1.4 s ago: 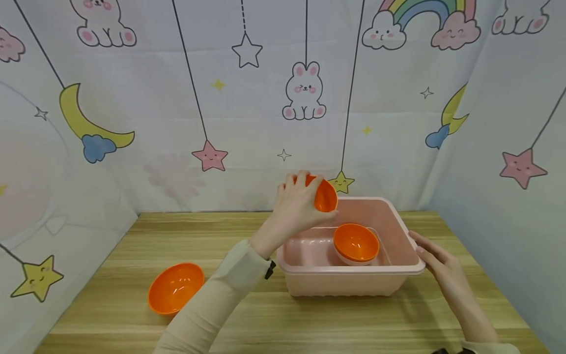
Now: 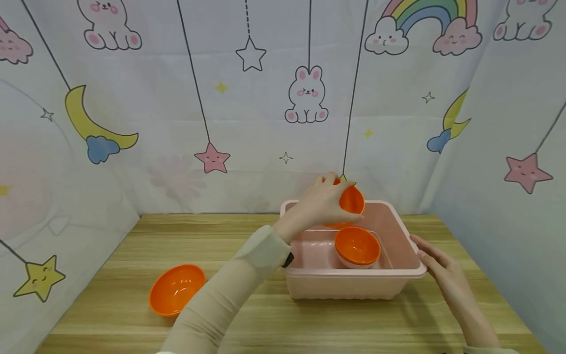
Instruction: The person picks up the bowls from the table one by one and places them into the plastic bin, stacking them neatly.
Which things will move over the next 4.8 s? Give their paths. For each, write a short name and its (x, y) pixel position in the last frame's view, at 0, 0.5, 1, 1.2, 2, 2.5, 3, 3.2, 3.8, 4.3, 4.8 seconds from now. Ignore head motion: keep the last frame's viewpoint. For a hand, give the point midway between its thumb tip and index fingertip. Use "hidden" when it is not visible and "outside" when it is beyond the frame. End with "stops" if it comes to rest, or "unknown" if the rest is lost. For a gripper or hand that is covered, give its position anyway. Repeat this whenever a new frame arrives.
orange plastic bowl: (341, 204) (350, 207) (356, 210) (357, 214) (357, 225) (358, 234) (359, 238) (359, 240) stops
left hand: (352, 200) (361, 204) (367, 208) (369, 213) (370, 225) (372, 233) (372, 238) (372, 240) stops

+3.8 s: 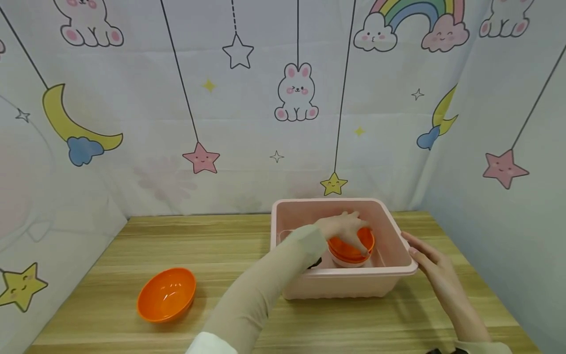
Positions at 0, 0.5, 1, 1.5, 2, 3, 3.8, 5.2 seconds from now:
left hand: (364, 240) (365, 241) (365, 241) (367, 241) (371, 238) (367, 221) (357, 221) (314, 230)

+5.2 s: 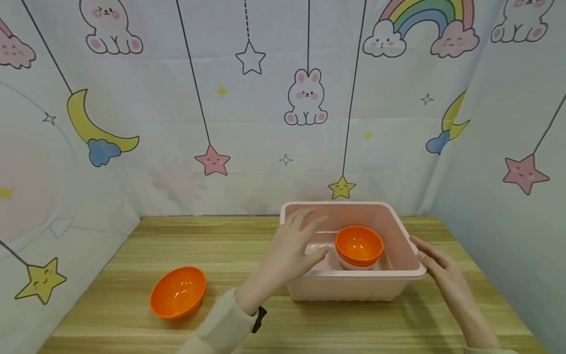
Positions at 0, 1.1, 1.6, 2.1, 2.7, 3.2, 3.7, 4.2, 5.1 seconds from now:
left hand: (323, 232) (286, 246) (264, 255) (241, 261) (212, 266) (202, 272) stops

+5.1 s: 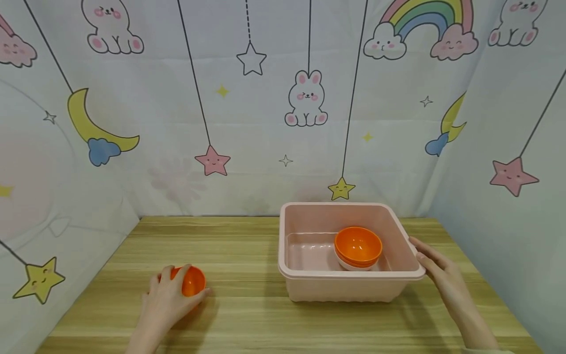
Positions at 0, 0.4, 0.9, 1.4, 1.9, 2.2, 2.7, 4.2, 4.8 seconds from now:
orange plastic bowl: (178, 290) (184, 285) (193, 277) (202, 268) (210, 261) (216, 257) (227, 248) (270, 216) (286, 209)
left hand: (199, 275) (203, 272) (211, 265) (218, 256) (227, 250) (233, 246) (244, 239) (285, 212) (302, 205)

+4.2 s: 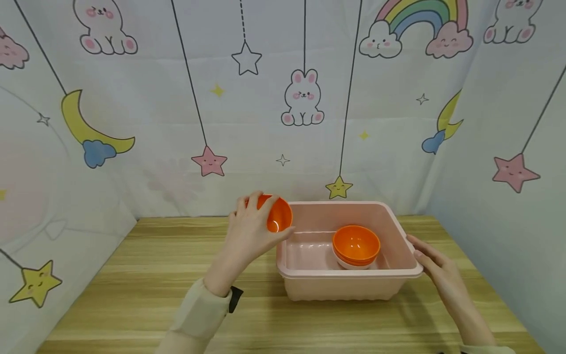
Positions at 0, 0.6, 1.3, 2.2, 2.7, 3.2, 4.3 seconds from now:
orange plastic bowl: (266, 216) (282, 209) (306, 210) (335, 217) (341, 223) (347, 220) (353, 226)
left hand: (282, 212) (299, 205) (323, 208) (348, 215) (354, 222) (359, 219) (367, 225)

